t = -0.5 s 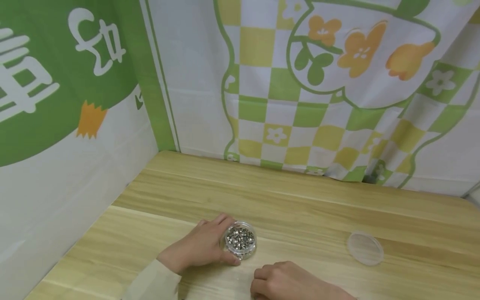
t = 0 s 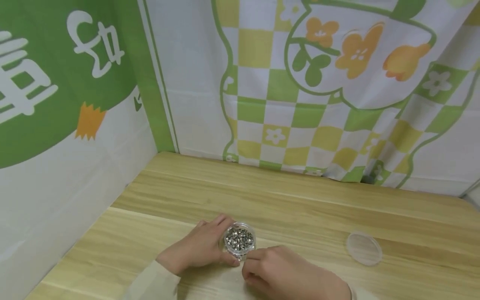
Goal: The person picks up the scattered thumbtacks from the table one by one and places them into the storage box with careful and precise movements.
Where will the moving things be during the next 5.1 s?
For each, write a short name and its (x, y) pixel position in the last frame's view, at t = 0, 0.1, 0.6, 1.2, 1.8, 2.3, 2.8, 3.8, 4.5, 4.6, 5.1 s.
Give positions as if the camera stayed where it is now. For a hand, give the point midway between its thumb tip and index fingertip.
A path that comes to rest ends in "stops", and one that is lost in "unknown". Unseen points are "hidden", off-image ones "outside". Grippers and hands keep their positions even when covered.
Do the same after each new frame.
clear round box of thumbtacks: (239, 241) (238, 240) (235, 243) (237, 242) (240, 241) (250, 245) (273, 251) (289, 254) stops
translucent round plastic lid: (364, 248) (364, 248) (364, 248) (364, 248) (364, 248) (364, 248) (370, 248) (366, 248) (365, 246) (364, 245) (346, 241)
left hand: (233, 242) (234, 242) (233, 245) (234, 242) (233, 242) (245, 246) (266, 252) (283, 253) stops
right hand: (241, 278) (238, 267) (229, 238) (235, 235) (285, 244) (343, 244) (360, 244) (350, 244) (349, 241) (348, 240) (334, 236)

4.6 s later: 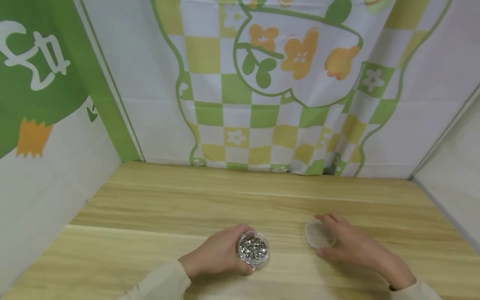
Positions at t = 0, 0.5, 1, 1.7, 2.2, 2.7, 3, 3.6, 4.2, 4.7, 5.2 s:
translucent round plastic lid: (319, 234) (301, 233) (284, 234) (260, 241) (257, 240) (255, 238) (257, 239) (261, 240) stops
left hand: (248, 250) (248, 249) (250, 248) (253, 245) (253, 242) stops
right hand: (307, 231) (292, 229) (274, 228) (248, 241) (247, 244) (248, 244) (245, 246) (254, 230) (260, 232) (248, 236) (255, 235)

